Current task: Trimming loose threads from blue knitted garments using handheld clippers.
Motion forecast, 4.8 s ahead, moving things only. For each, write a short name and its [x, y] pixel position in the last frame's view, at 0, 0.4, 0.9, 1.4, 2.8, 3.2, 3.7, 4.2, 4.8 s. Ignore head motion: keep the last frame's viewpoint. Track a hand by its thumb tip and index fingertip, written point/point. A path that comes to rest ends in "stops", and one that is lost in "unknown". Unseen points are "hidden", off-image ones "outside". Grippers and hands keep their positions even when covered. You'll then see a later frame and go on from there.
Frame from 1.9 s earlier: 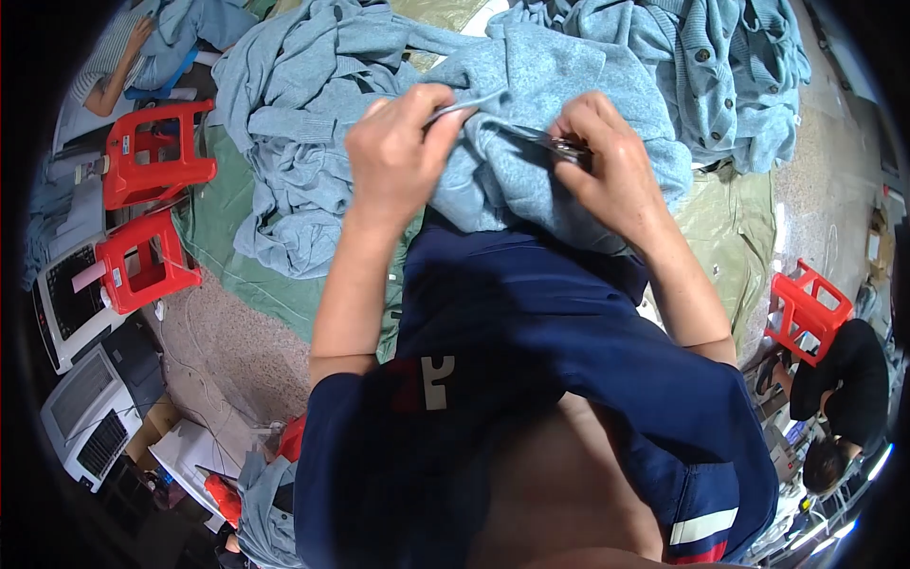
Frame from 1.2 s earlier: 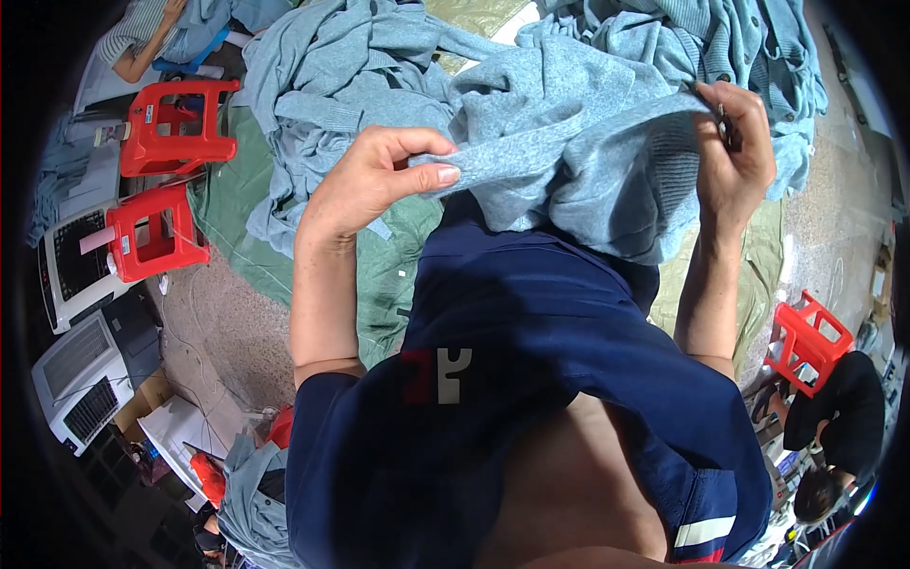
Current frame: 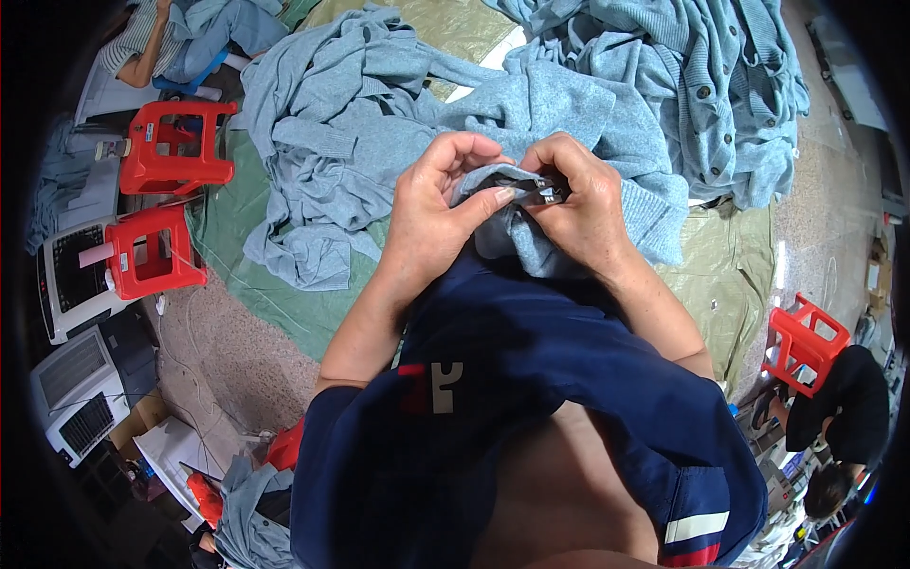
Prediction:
light blue knitted cardigan: [569, 128] [586, 133] [555, 182] outside outside stops
light blue knitted cardigan: hidden hidden hidden hidden [365, 144] [324, 163] [364, 150] [495, 82] [580, 149]
metal thread clippers: [545, 192] [572, 200] hidden hidden hidden [399, 142] hidden hidden hidden
left hand: [510, 195]/[502, 163] [492, 192]/[494, 177] [400, 146]/[389, 129] [392, 167]/[387, 162] [357, 161]/[361, 141] [306, 154]/[289, 154] [357, 144]/[338, 143] [420, 71]/[358, 43] [333, 149]/[322, 139]
right hand: [521, 187]/[533, 170] [534, 191]/[551, 176] [495, 96]/[500, 94] unknown

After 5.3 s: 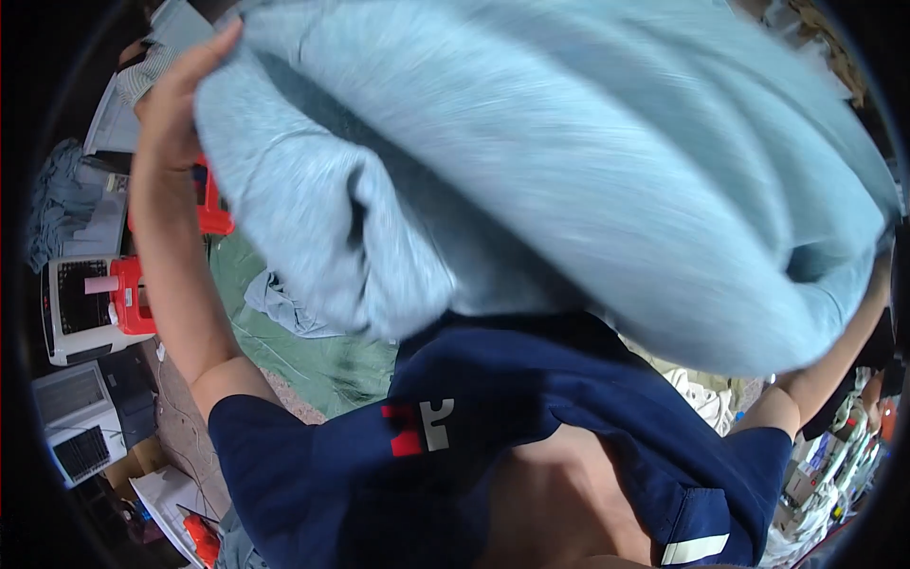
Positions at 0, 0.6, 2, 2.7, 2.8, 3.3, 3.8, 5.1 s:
light blue knitted cardigan: [540, 171] [552, 187] [561, 217] [558, 211] [558, 212] [548, 192] [531, 217] [490, 175]
metal thread clippers: hidden [543, 236] [630, 292] [660, 329] [680, 328] [584, 231] hidden hidden
left hand: [225, 30]/[254, 37] [511, 180]/[535, 215] [471, 158]/[483, 154] [491, 145]/[504, 144] [501, 153]/[511, 157] [534, 173]/[529, 184] [426, 178]/[424, 176] [421, 99]/[421, 96]
right hand: [876, 191]/[878, 182] [550, 231]/[545, 208] [629, 293]/[633, 273] [659, 334]/[662, 314] [678, 330]/[681, 314] [576, 234]/[578, 195] [669, 215]/[662, 186] [633, 186]/[624, 166]

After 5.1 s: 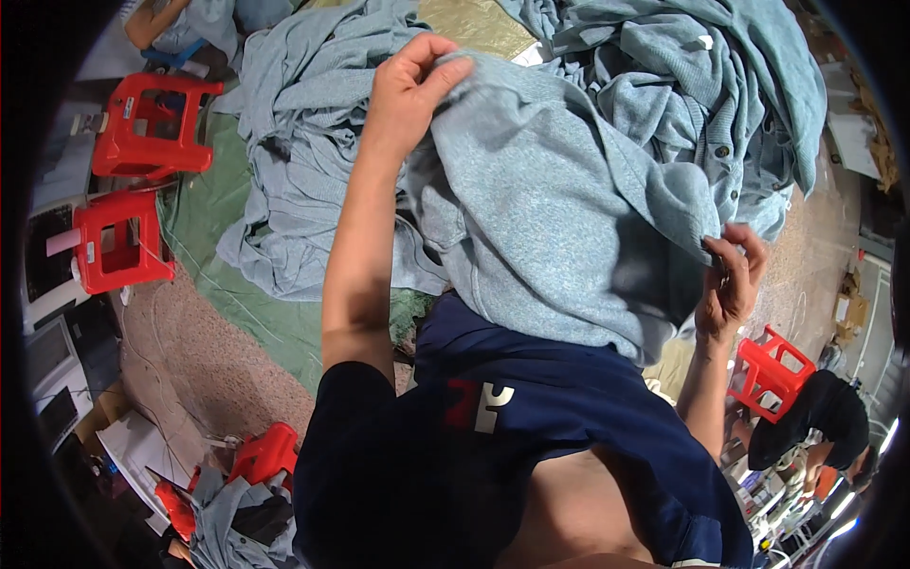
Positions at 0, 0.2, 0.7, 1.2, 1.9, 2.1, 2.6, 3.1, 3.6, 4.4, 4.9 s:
light blue knitted cardigan: [562, 206] [586, 276] [559, 253] [567, 246] [574, 292] [578, 256] [610, 244] [634, 380] [580, 257] [592, 283] [585, 274]
metal thread clippers: hidden hidden [639, 197] [615, 265] [651, 243] [691, 204] [772, 192] hidden hidden [629, 249] [614, 228]
left hand: [472, 68]/[469, 62] [598, 231]/[596, 210] [456, 210]/[443, 207] [381, 298]/[369, 285] [528, 256]/[515, 243] [519, 212]/[506, 202] [486, 173]/[475, 157] unknown
right hand: [708, 258]/[709, 238] [625, 251]/[608, 228] [619, 210]/[607, 192] [623, 259]/[617, 242] [617, 255]/[611, 241] [658, 207]/[655, 192] [738, 178]/[734, 159] [873, 260]/[873, 203] [691, 183]/[691, 158] [596, 240]/[612, 218] [584, 228]/[596, 210]

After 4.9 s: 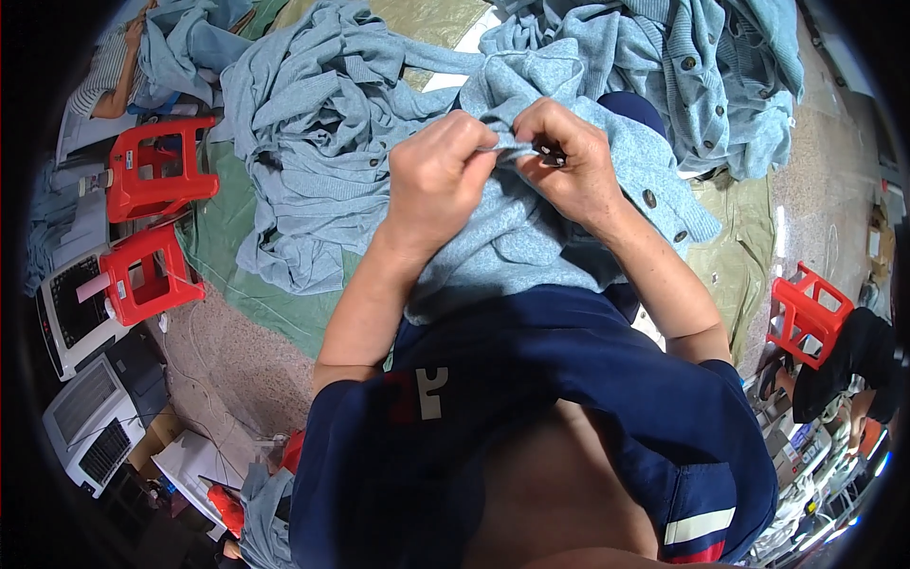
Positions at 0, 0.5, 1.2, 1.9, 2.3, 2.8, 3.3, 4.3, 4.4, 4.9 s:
light blue knitted cardigan: [526, 206] [514, 204] [509, 211] [542, 197] [526, 209] [520, 200] [508, 199] [510, 222] [511, 228] [521, 228]
metal thread clippers: [550, 154] [615, 151] [538, 238] [529, 188] [553, 174] [583, 166] [654, 158] [534, 197] [532, 189] [534, 180]
left hand: [495, 152]/[483, 145] [380, 199]/[371, 196] [491, 147]/[492, 144] [494, 192]/[489, 165] [494, 183]/[481, 172] [413, 215]/[392, 206] [392, 195]/[378, 202] [480, 202]/[470, 163] [485, 194]/[476, 165] [473, 178]/[469, 176]
right hand: [522, 161]/[522, 139] [601, 160]/[591, 135] [520, 182]/[519, 174] [510, 185]/[503, 157] [517, 177]/[536, 165] [581, 171]/[566, 152] [619, 144]/[615, 122] [495, 190]/[494, 143] [492, 190]/[493, 148] [506, 178]/[508, 156]

